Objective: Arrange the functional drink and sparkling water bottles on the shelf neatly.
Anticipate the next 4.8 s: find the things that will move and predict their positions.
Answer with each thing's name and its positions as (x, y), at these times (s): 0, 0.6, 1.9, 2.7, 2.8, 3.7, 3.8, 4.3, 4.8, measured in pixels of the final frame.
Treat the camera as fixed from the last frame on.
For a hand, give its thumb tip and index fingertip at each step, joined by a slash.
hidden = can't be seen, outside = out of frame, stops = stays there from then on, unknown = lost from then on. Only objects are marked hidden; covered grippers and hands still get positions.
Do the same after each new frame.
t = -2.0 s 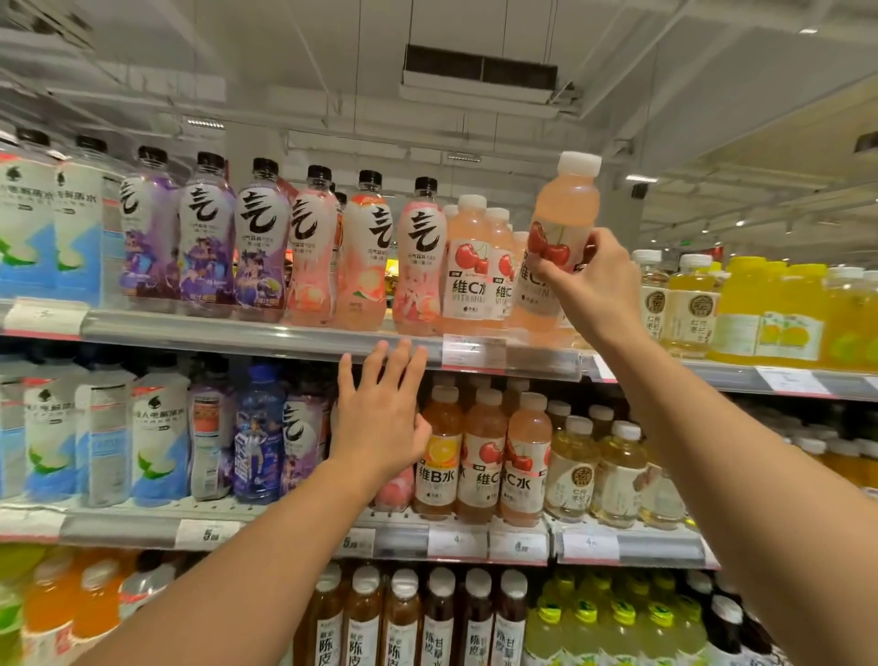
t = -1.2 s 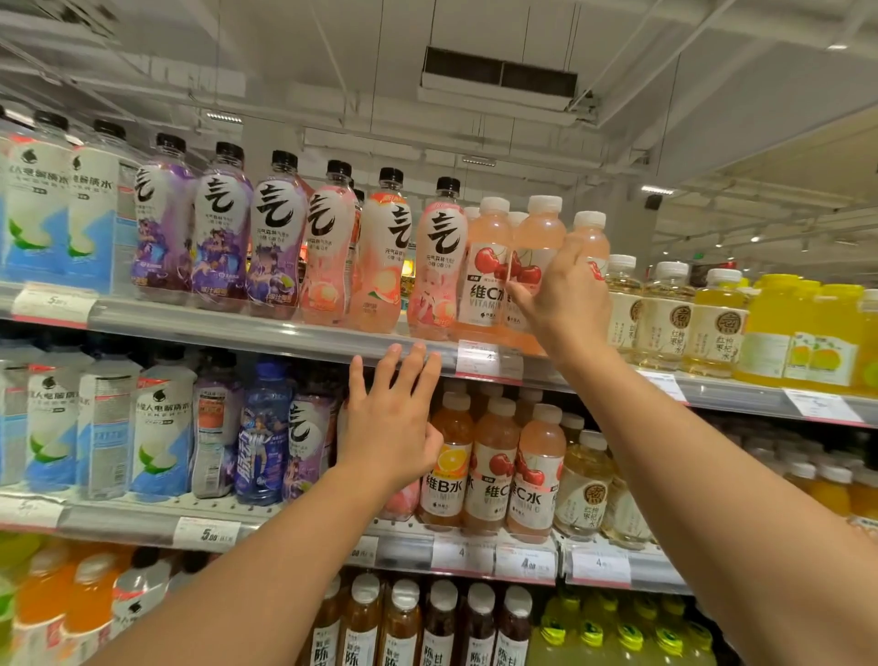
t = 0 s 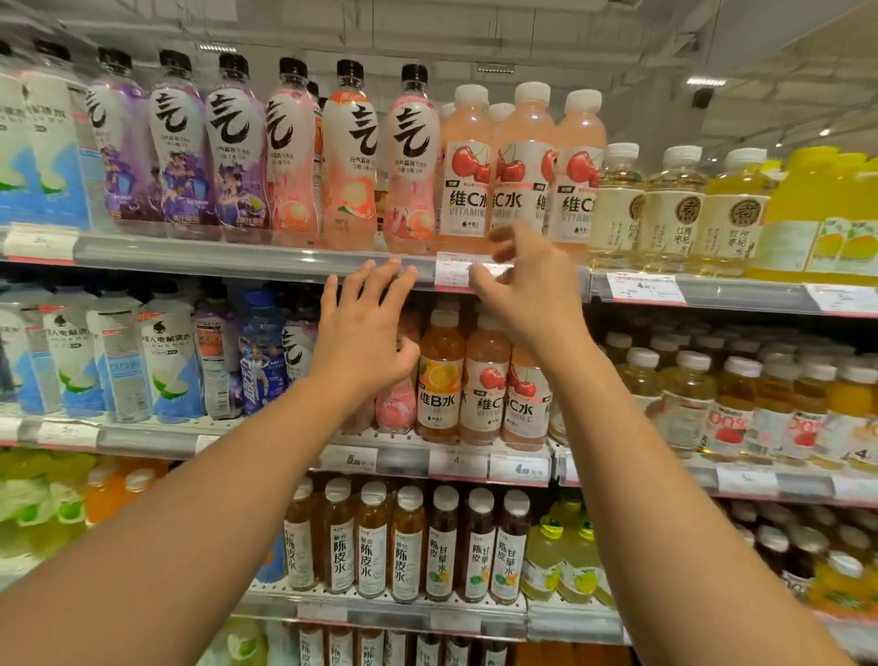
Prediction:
blue sports drink bottle: (262, 354) (262, 354) (262, 354) (247, 363) (245, 364) (209, 397) (190, 406) (102, 508) outside
left hand: (407, 342)/(407, 273) (331, 392)/(342, 355) (198, 472)/(212, 414) (198, 476)/(210, 415) (196, 475)/(210, 415) (176, 485)/(199, 443) (167, 487)/(189, 462) (53, 566)/(96, 534) outside
right hand: (474, 264)/(490, 235) (460, 462)/(458, 450) (233, 340)/(258, 284) (218, 330)/(257, 308) (213, 334)/(251, 310) (178, 400)/(210, 369) (155, 411)/(194, 378) (56, 514)/(100, 482) outside

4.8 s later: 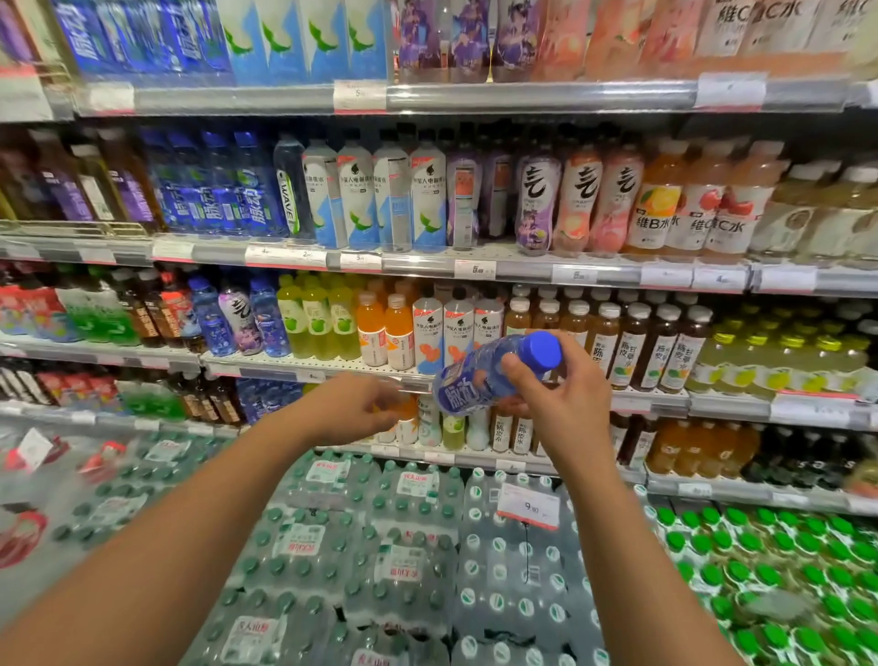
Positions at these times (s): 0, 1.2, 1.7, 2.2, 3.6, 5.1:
blue sports drink bottle: (494, 372) (345, 307) (335, 301) (326, 302) (227, 324) (237, 321)
purple grape sparkling water bottle: (240, 317) (240, 317) (240, 323) (239, 322) (135, 352) (172, 352)
left hand: (398, 414)/(404, 402) (240, 334)/(241, 316) (238, 304)/(228, 287) (227, 315)/(227, 299) (121, 323)/(113, 311) (165, 319)/(157, 308)
right hand: (507, 356)/(522, 346) (348, 287)/(355, 283) (332, 284)/(336, 275) (320, 285)/(326, 276) (205, 308)/(222, 301) (201, 311)/(209, 303)

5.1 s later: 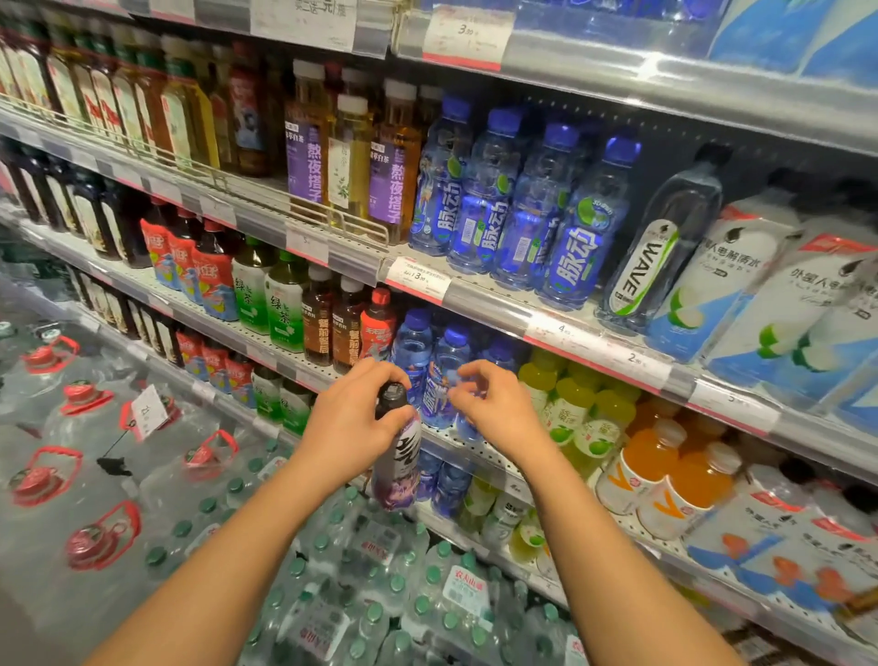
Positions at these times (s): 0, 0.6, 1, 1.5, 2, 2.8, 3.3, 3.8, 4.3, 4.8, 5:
purple grape sparkling water bottle: (397, 449) (661, 518) outside outside outside outside outside outside outside outside outside
left hand: (415, 409)/(409, 389) (687, 463)/(683, 426) outside outside (868, 550)/outside (863, 548)/outside (866, 549)/outside outside outside outside outside
right hand: (448, 394)/(455, 378) (626, 533)/(651, 453) outside outside outside outside outside outside outside outside outside

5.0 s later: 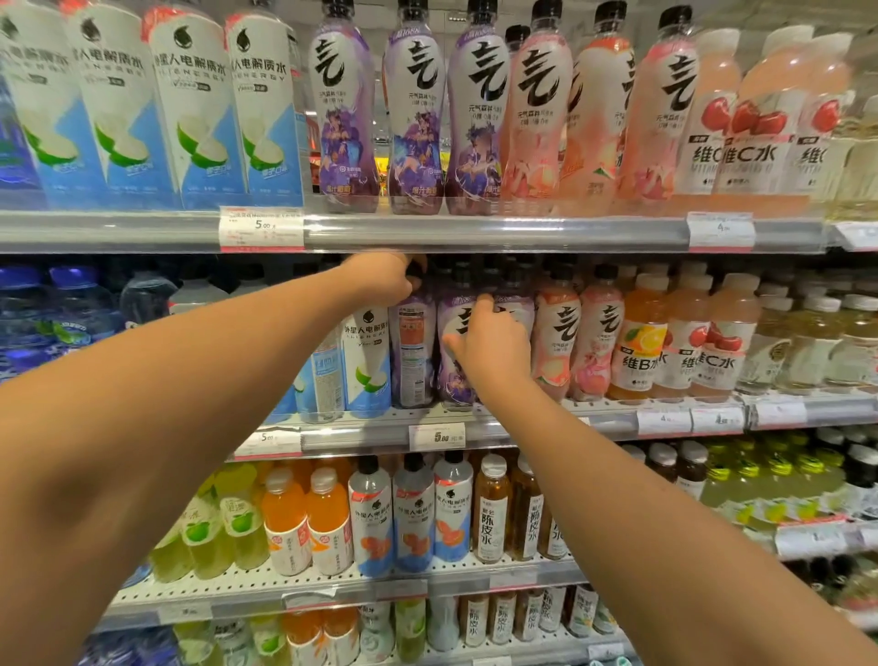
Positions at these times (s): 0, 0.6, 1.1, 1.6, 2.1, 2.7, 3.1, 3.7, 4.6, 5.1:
purple sparkling water bottle with orange label patch: (413, 342) (414, 345) (415, 352) (414, 350) (419, 370) (419, 370) (419, 370) (419, 370) hidden hidden
left hand: (414, 280)/(401, 275) (414, 280)/(417, 270) (467, 282)/(451, 281) (464, 280)/(454, 268) (452, 323)/(454, 272) (453, 507)/(456, 489) outside outside/(225, 624) (230, 654)/(224, 642) (214, 658)/(236, 621)
right hand: (462, 329)/(491, 299) (459, 311)/(496, 290) (498, 283)/(533, 281) (501, 286)/(530, 288) (507, 326)/(525, 287) (497, 513)/(493, 501) outside/(449, 663) outside/(430, 643) (398, 614)/(420, 627) (392, 620)/(408, 625)

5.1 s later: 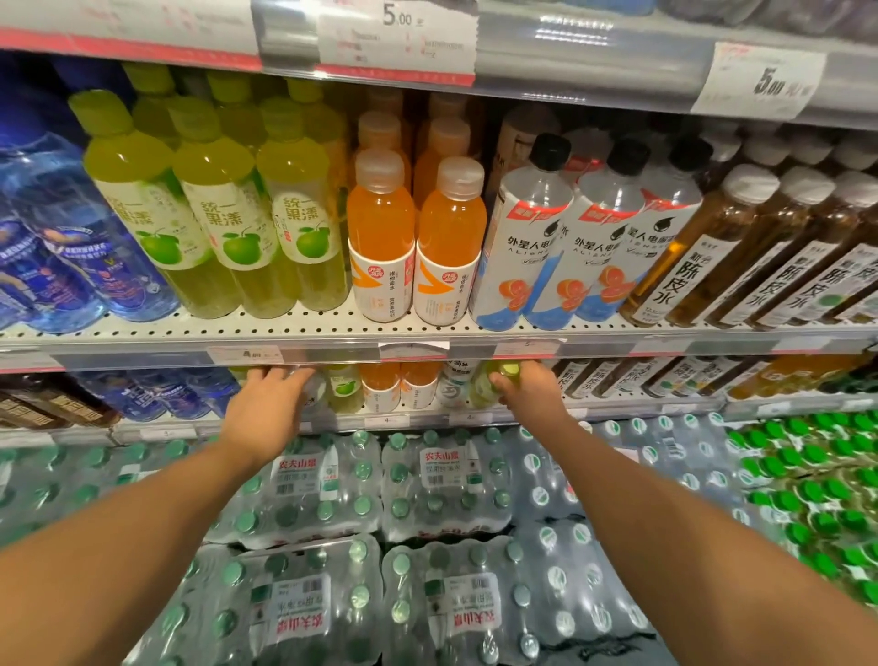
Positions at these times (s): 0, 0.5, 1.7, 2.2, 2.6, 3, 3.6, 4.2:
green plum drink bottle: (490, 382) (505, 391) (305, 401) (301, 385) (329, 378) (337, 383) (337, 383) hidden
clear white-capped soda water bottle: (310, 386) (316, 393) (177, 494) (183, 497) (201, 490) (244, 496) (370, 491) (508, 417)
left hand: (291, 401)/(306, 367) (316, 411)/(317, 380) (180, 505)/(166, 478) (180, 510)/(175, 474) (198, 498)/(190, 466) (246, 485)/(232, 465) (378, 486)/(368, 462) (398, 408)/(403, 339)
right hand: (492, 377)/(508, 381) (510, 409)/(517, 376) (297, 420)/(296, 381) (299, 388)/(287, 363) (293, 389)/(310, 391) (290, 492)/(294, 460) (350, 530)/(375, 469) (481, 439)/(512, 409)

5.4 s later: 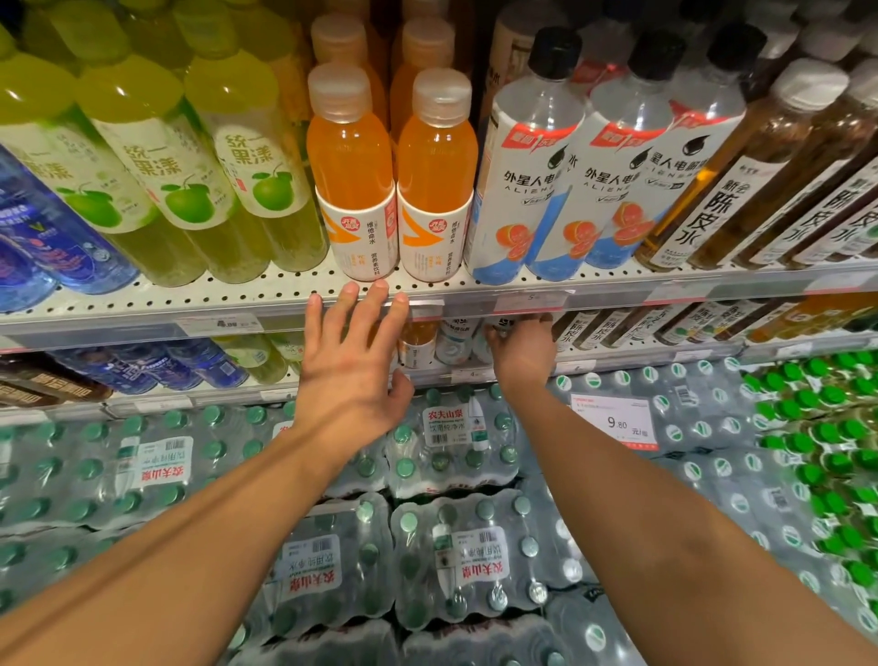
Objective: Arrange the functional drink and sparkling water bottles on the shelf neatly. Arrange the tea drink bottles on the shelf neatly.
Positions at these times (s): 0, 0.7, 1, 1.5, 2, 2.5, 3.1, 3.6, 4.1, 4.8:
left hand: (400, 378)/(393, 298) (396, 375)/(389, 297) (393, 376)/(389, 297) (393, 379)/(390, 299) (391, 383)/(397, 300) (393, 454)/(400, 399) outside unknown
right hand: (491, 327)/(518, 324) (538, 317)/(558, 346) (524, 310)/(551, 311) (533, 330)/(551, 328) (513, 436)/(521, 415) (533, 588)/(540, 533) outside unknown

